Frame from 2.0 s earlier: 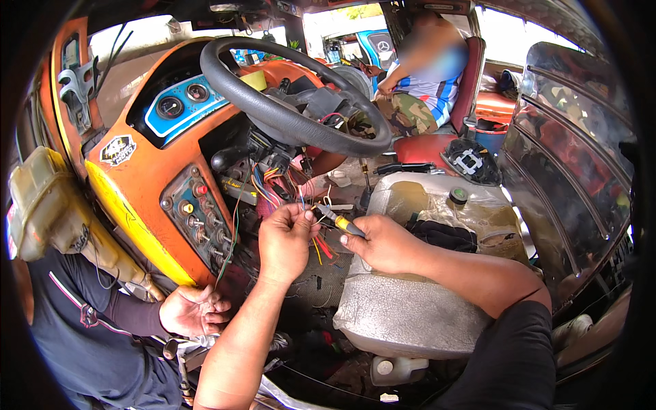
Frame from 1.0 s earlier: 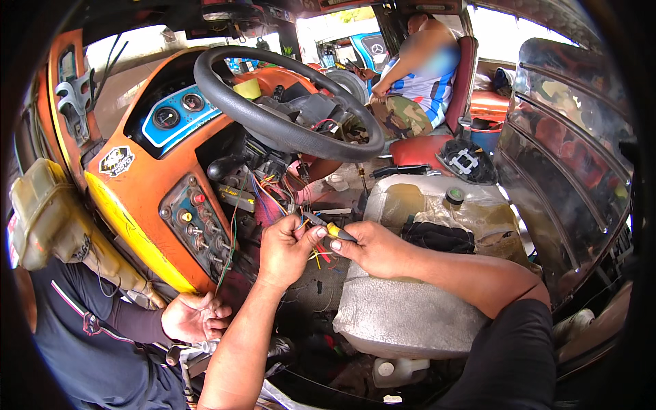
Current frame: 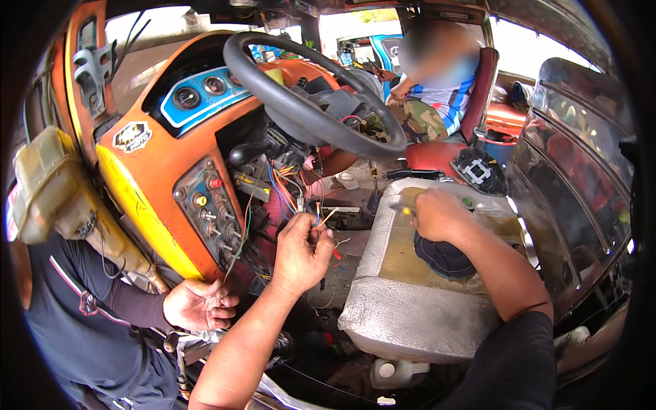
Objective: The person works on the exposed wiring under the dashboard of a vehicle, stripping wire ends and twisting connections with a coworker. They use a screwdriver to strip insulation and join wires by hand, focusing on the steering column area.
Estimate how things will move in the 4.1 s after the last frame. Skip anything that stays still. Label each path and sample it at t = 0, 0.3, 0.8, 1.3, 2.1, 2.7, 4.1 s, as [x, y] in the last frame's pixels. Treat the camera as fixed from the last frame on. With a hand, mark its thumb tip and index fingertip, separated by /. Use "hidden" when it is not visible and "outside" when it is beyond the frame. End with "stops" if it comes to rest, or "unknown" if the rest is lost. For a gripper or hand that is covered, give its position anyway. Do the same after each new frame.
yellow-and-black handled tool: [407, 211] [419, 215] [440, 220] stops
left hand: [330, 228]/[318, 231] [317, 228]/[320, 225] [320, 230]/[321, 225] [323, 230]/[318, 227] [314, 225]/[312, 219] [320, 226]/[322, 223] [313, 224]/[312, 220]
right hand: [412, 217]/[419, 210] [353, 231]/[337, 194] [337, 224]/[338, 221] [335, 226]/[326, 211] [329, 222]/[326, 220] [331, 222]/[329, 214] [332, 226]/[327, 215]

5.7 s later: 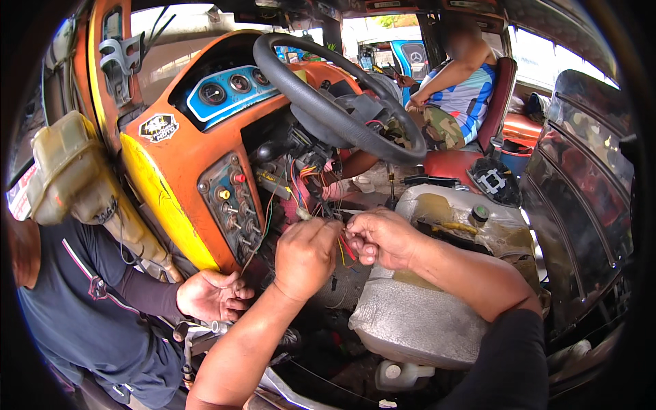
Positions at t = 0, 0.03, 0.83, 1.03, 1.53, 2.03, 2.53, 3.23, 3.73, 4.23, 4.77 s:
long thin wire: hidden hidden hidden hidden hidden hidden hidden [305, 347] [315, 340] [277, 397] hidden
left hand: [333, 231]/[335, 225] [333, 232]/[336, 226] [329, 228]/[327, 223] [333, 231]/[332, 226] [330, 228]/[329, 224] [328, 232]/[328, 226] [333, 238]/[334, 228] [313, 348]/[303, 334] [322, 343]/[318, 328] [277, 398]/[280, 392] outside
right hand: [348, 232]/[346, 224] [347, 233]/[345, 224] [348, 230]/[346, 216] [352, 235]/[347, 222] [354, 235]/[344, 220] [349, 231]/[339, 215] [347, 229]/[345, 235] [359, 225]/[360, 220] [388, 219]/[389, 207] [350, 336]/[344, 331] [324, 375]/[312, 362]

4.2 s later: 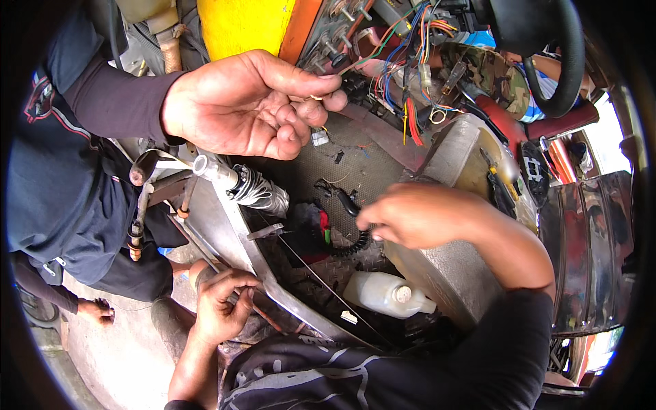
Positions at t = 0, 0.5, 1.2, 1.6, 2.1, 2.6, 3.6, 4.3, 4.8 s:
long thin wire: [249, 290] hidden hidden hidden [253, 328] [328, 251] [358, 199] [384, 194] [375, 204]
left hand: [247, 291]/[256, 284] [164, 308]/[164, 300] [152, 309]/[152, 307] [173, 315]/[173, 322] [245, 331]/[250, 325] [349, 278]/[337, 268] [360, 207]/[364, 196] [373, 191]/[377, 185] [365, 201]/[364, 202]
right hand: [379, 239]/[370, 228] [326, 278]/[312, 254] [300, 310]/[287, 284] [362, 279]/[354, 251] [383, 149]/[368, 112] [369, 84]/[361, 79] [403, 201]/[396, 190] [394, 198]/[404, 185] [386, 215]/[396, 199]

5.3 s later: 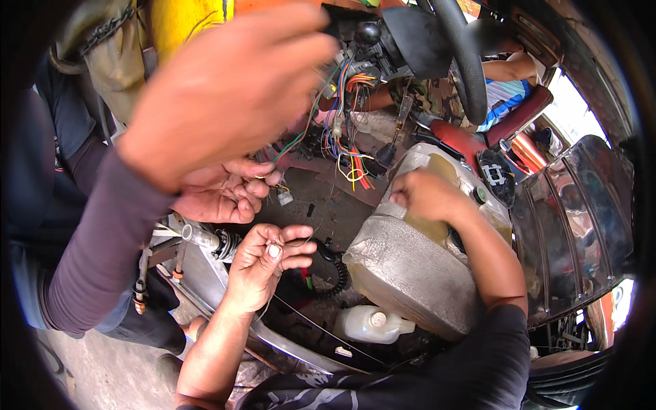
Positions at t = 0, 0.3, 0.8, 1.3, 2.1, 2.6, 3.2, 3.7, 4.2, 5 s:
long thin wire: [283, 246] [267, 237] [260, 232] [256, 227] [278, 244] [279, 242] [279, 242] [280, 245] [286, 242] [289, 247]
test probe with black coiled cord: [324, 252] [321, 265] [315, 286] [310, 305] [406, 136] [413, 137] [378, 200] [376, 199] [420, 104] [395, 70]
left hand: [286, 248]/[285, 247] [276, 240]/[277, 238] [259, 236]/[262, 233] [252, 229]/[259, 224] [262, 247]/[263, 246] [262, 247]/[263, 246] [261, 248]/[262, 247] [263, 250]/[265, 249] [270, 250]/[271, 248] [279, 251]/[282, 249]
right hand: [391, 205]/[396, 201] [315, 259]/[318, 255] [301, 239]/[303, 237] [314, 304]/[300, 291] [361, 55]/[363, 28] [381, 50]/[385, 31] [357, 172]/[346, 171] [352, 170]/[346, 178] [388, 101]/[406, 62] [374, 69]/[376, 30]

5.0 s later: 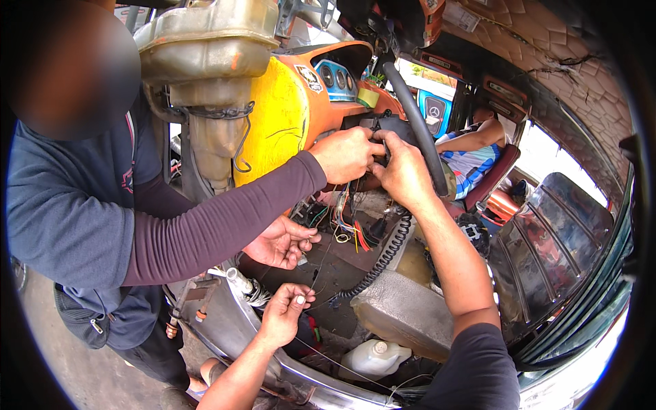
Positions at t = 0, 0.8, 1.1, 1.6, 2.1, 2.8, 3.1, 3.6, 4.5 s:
test probe with black coiled cord: [387, 164] [395, 231] [340, 250] [337, 233] [332, 244] [329, 249] [329, 248] [329, 249] [338, 239]
right hand: [374, 165]/[377, 138] [372, 208]/[376, 197] [330, 252]/[328, 235] [325, 236]/[320, 226] [321, 245]/[321, 238] [315, 252]/[315, 243] [317, 250]/[317, 242] [315, 249]/[317, 242] [328, 237]/[327, 229]

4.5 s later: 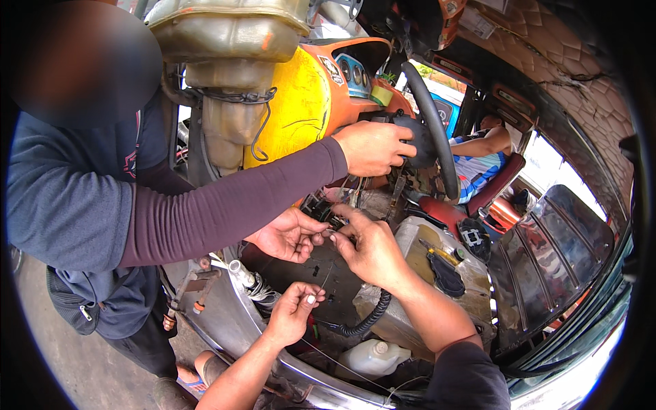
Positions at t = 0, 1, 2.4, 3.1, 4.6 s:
test probe with black coiled cord: [348, 238] [351, 233] [339, 247] stops
right hand: [339, 235]/[338, 227] [338, 230]/[333, 225] [326, 245]/[334, 244] [326, 242]/[334, 241] [324, 244]/[330, 240]

